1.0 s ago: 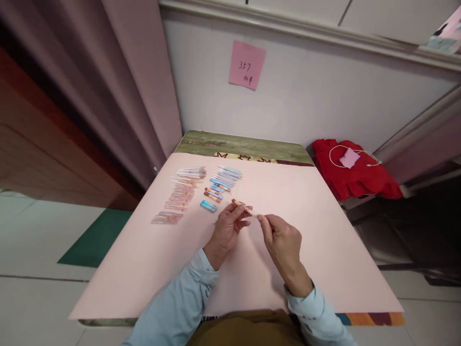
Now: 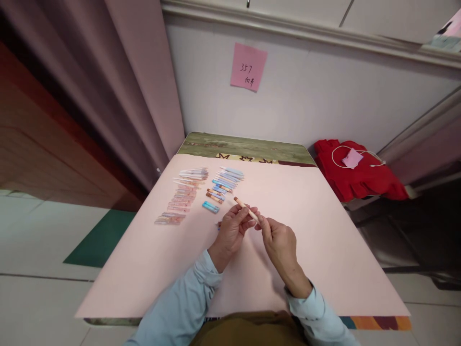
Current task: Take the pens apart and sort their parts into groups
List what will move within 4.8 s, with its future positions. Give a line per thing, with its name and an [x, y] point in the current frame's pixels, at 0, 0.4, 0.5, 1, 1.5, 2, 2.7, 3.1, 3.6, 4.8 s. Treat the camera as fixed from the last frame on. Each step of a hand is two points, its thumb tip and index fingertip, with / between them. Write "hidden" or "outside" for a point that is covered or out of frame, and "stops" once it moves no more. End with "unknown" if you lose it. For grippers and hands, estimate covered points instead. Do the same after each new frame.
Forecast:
peach pen with brown end: [249, 210] [249, 212] [249, 212] [248, 211] [250, 212] [249, 212] [248, 213] [249, 212] [249, 212] [232, 220]
left hand: [249, 209]/[249, 208] [245, 206]/[244, 205] [245, 205]/[243, 205] [247, 207]/[247, 207] [246, 207]/[246, 206] [246, 207]/[246, 207] [249, 207]/[249, 209] [252, 211]/[254, 214] [254, 212]/[257, 217] [236, 212]/[240, 212]
right hand: [260, 216]/[258, 229] [256, 223]/[260, 218] [259, 225]/[262, 223] [262, 220]/[259, 229] [261, 222]/[261, 225] [255, 222]/[259, 220] [257, 218]/[248, 229] [254, 224]/[254, 223] [253, 224]/[248, 233] [244, 236]/[242, 236]

